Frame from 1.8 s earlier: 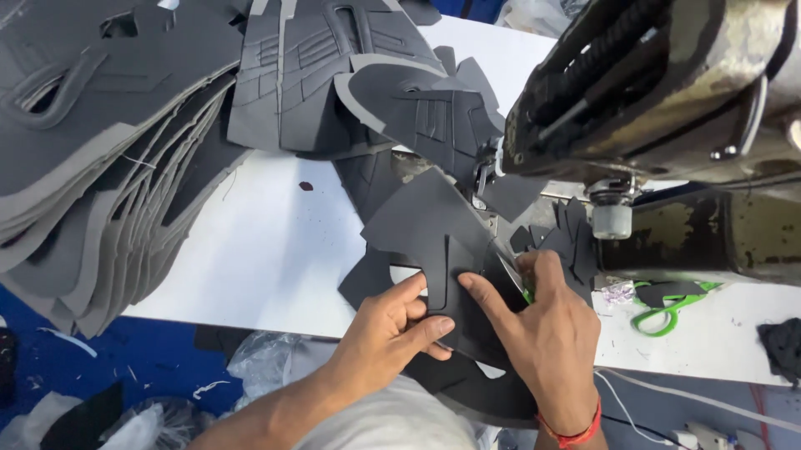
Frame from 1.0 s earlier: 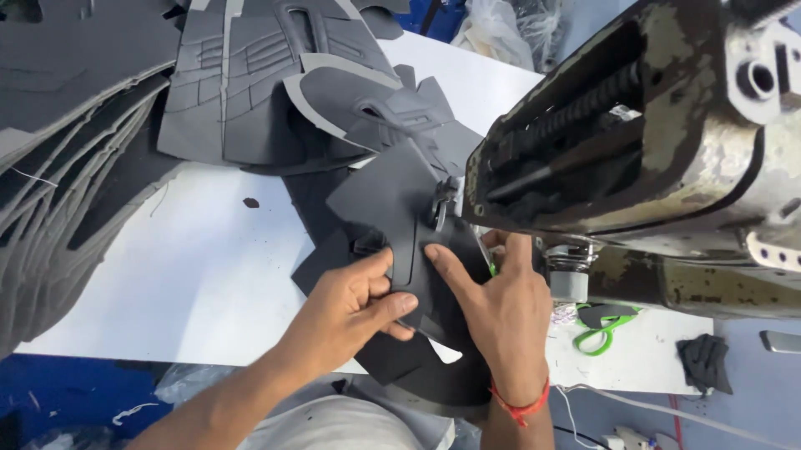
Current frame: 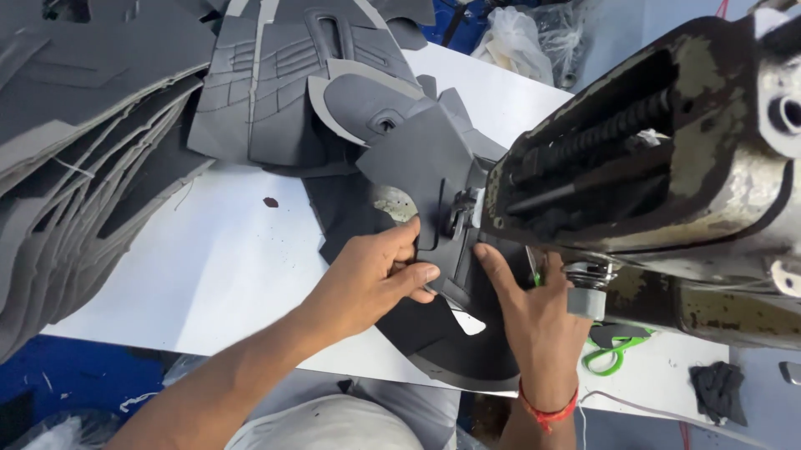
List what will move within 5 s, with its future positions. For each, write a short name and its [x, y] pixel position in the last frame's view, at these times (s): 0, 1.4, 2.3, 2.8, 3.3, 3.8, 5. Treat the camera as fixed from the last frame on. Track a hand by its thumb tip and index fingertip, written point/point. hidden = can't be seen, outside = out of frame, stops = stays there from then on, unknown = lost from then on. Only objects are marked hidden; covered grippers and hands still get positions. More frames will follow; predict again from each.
grey shoe upper panel: [436, 231] [456, 255] [415, 236] [415, 236] [415, 236] [415, 236] [405, 232]
grey shoe upper panel: [369, 112] [369, 112] [332, 149] [281, 183] outside [282, 112] [366, 94]
green-handled thread snips: [536, 273] hidden hidden [411, 296] [363, 275] [419, 356] [487, 317]
left hand: [436, 268]/[429, 243] [482, 123]/[458, 58] [371, 221]/[392, 173] [344, 203]/[339, 217] [317, 152]/[284, 193] [407, 177]/[373, 120] [404, 278]/[398, 286]
right hand: [522, 271]/[490, 240] [529, 193]/[549, 166] [473, 322]/[449, 314] [385, 296]/[411, 278] [326, 268]/[370, 264] [381, 335]/[399, 333] [483, 314]/[482, 287]

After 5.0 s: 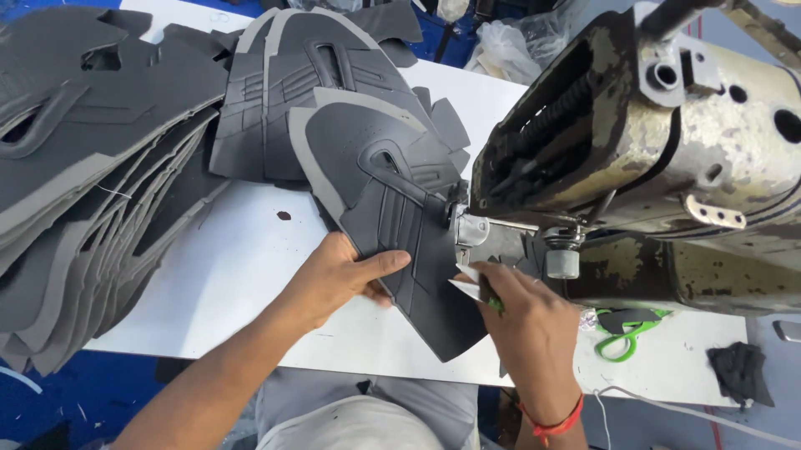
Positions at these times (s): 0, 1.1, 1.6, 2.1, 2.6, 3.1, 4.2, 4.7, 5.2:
grey shoe upper panel: [394, 206] [402, 238] [411, 243] [421, 222] [409, 192] [420, 168] [401, 167] stops
green-handled thread snips: [486, 292] [517, 238] [517, 235] [499, 269] [519, 295] [535, 261] [457, 353] stops
left hand: [405, 260]/[402, 272] [436, 253]/[430, 216] [429, 233]/[427, 198] [443, 180]/[463, 136] [426, 244]/[433, 198] [435, 213]/[444, 169] [421, 193]/[431, 195] stops
right hand: [482, 291]/[478, 264] [474, 249]/[488, 216] [472, 243]/[482, 215] [461, 254]/[496, 271] [480, 276]/[496, 268] [497, 237]/[507, 233] [439, 341]/[446, 340] stops

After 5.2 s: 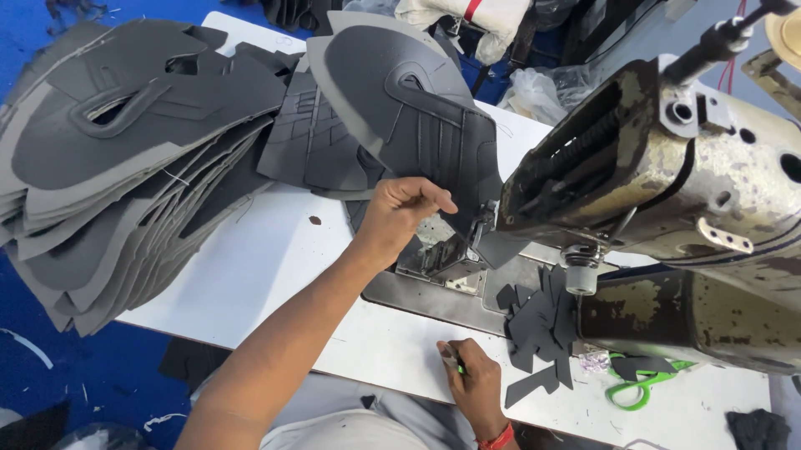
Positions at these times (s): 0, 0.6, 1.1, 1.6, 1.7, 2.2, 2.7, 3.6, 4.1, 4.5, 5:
grey shoe upper panel: [135, 103] [135, 103] [135, 103] [125, 108] [124, 108] [172, 151] [333, 296] [434, 340] [444, 337] stops
green-handled thread snips: [458, 364] [548, 335] [542, 305] [551, 356] [540, 357] [543, 365] [527, 356] [572, 414] [510, 394] [503, 395] [529, 361]
small black fabric strip: hidden hidden hidden [513, 334] [495, 324] [517, 328] [500, 319] [536, 352] [473, 356] [472, 355] hidden
left hand: [441, 202]/[448, 206] [342, 188]/[349, 182] [166, 117]/[158, 79] [195, 139]/[158, 76] [199, 126]/[156, 51] [130, 118]/[114, 109] [303, 329]/[295, 324] [429, 370]/[430, 345] [439, 351]/[437, 365] [454, 363]/[443, 358] [443, 360]/[444, 348]
right hand: [442, 352]/[449, 349] [531, 320]/[537, 318] [534, 302]/[545, 293] [521, 338]/[523, 342] [511, 342]/[512, 341] [510, 350]/[515, 350] [493, 342]/[498, 336] [526, 384]/[541, 371] [470, 377]/[481, 366] [468, 375]/[478, 366] [499, 347]/[510, 327]

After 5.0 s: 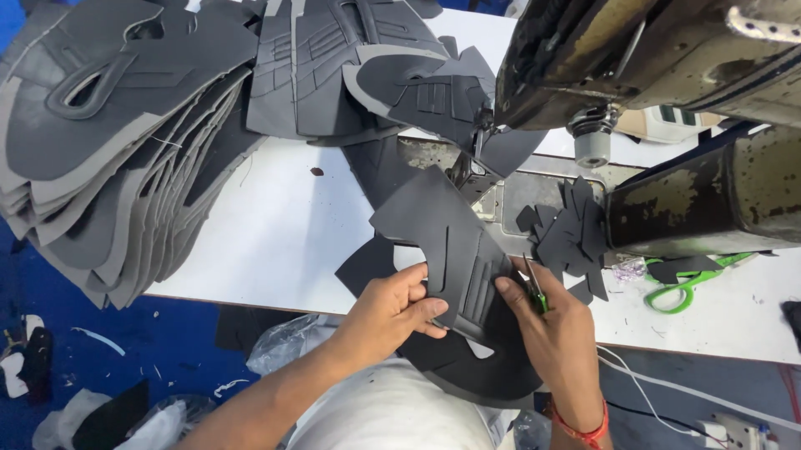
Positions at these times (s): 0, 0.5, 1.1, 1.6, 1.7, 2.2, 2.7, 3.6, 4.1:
grey shoe upper panel: [451, 278] [451, 270] [446, 245] [442, 215] [442, 205] [449, 185] [452, 176] [463, 182] [470, 190]
green-handled thread snips: [537, 292] [537, 287] [522, 248] [515, 218] [516, 213] [531, 206] [554, 204] hidden hidden
left hand: [443, 301]/[444, 289] [442, 292]/[428, 294] [440, 277]/[422, 281] [436, 250]/[428, 254] [437, 241]/[420, 248] [443, 212]/[417, 221] [449, 200]/[438, 200] [456, 151]/[436, 153] [450, 143]/[435, 152]
right hand: [501, 282]/[514, 261] [500, 276]/[516, 260] [470, 241]/[520, 241] [463, 212]/[515, 211] [463, 205]/[517, 206] [482, 200]/[517, 189] [502, 193]/[538, 192] [538, 161]/[552, 142] [539, 161]/[556, 131]

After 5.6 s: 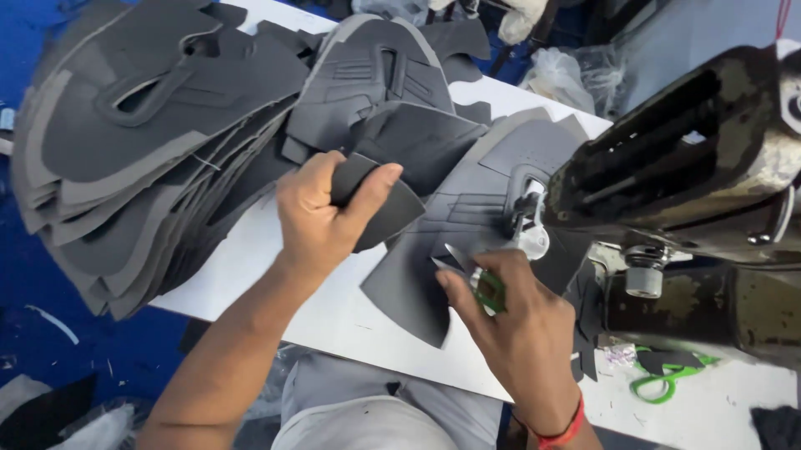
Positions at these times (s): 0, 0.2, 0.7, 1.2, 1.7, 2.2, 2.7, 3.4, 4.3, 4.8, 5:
grey shoe upper panel: [398, 162] [396, 162] [371, 85] [349, 75] stops
grey shoe upper panel: [482, 206] [482, 206] [482, 206] [487, 205] [475, 205] [482, 221] [481, 244] [481, 223] [488, 175] [480, 156] [480, 104]
green-handled thread snips: [476, 278] [443, 258] [497, 330] [533, 270] [546, 296] [552, 294] [549, 289] [545, 283] [588, 268] [568, 296] [561, 306]
left hand: [390, 169]/[363, 186] [395, 175]/[361, 196] [463, 158]/[424, 106] [478, 211]/[480, 195] [468, 252]/[466, 247] [499, 224]/[499, 179] [502, 261]/[490, 219] [477, 208]/[506, 150] [494, 221]/[504, 176] [503, 191]/[504, 144] [493, 184]/[487, 136]
right hand: [446, 278]/[486, 263] [411, 252]/[452, 246] [460, 303]/[466, 303] [507, 250]/[492, 258] [518, 282]/[541, 264] [527, 283]/[542, 264] [545, 255]/[549, 232] [509, 270]/[539, 288] [551, 247]/[558, 245] [562, 255]/[560, 239] [548, 285]/[551, 285]

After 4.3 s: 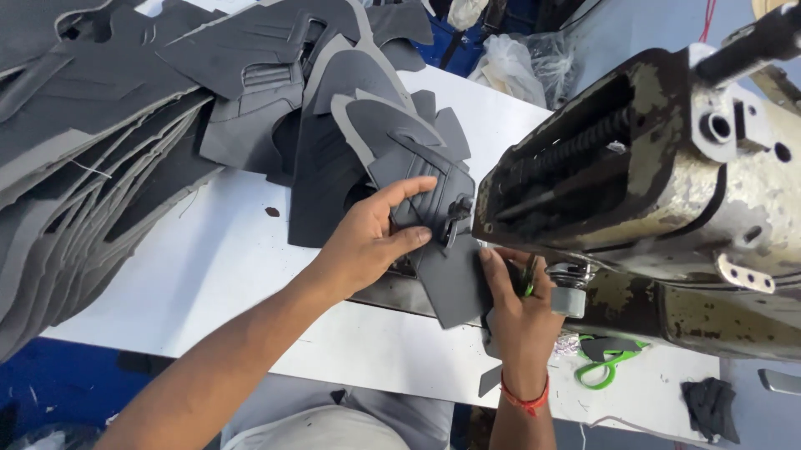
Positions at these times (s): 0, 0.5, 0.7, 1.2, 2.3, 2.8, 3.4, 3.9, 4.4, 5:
grey shoe upper panel: [419, 188] [415, 162] [402, 111] [383, 168] stops
grey shoe upper panel: [63, 81] [63, 81] [63, 81] [63, 81] outside [401, 351] [402, 349] [409, 344] [409, 341] [408, 337]
green-handled thread snips: [529, 279] [516, 302] [511, 309] [541, 293] [568, 352] [516, 395] [472, 388] [493, 366] [489, 360] [478, 358]
small black fabric strip: hidden hidden hidden hidden [517, 315] [457, 352] [433, 374] hidden hidden hidden
left hand: [429, 237]/[439, 186] [437, 203]/[437, 152] [425, 197]/[418, 144] [119, 125]/[142, 103] [0, 206]/outside [398, 362]/[384, 371] [414, 372]/[386, 377] [403, 368]/[384, 366] [402, 362]/[398, 349] [403, 367]/[405, 329]
right hand: [492, 257]/[500, 254] [511, 256]/[509, 240] [498, 289]/[501, 288] [530, 297]/[544, 308] [528, 337]/[535, 332] [474, 374]/[481, 365] [436, 366]/[441, 354] [461, 353]/[471, 328] [458, 348]/[473, 324] [431, 352]/[479, 337]

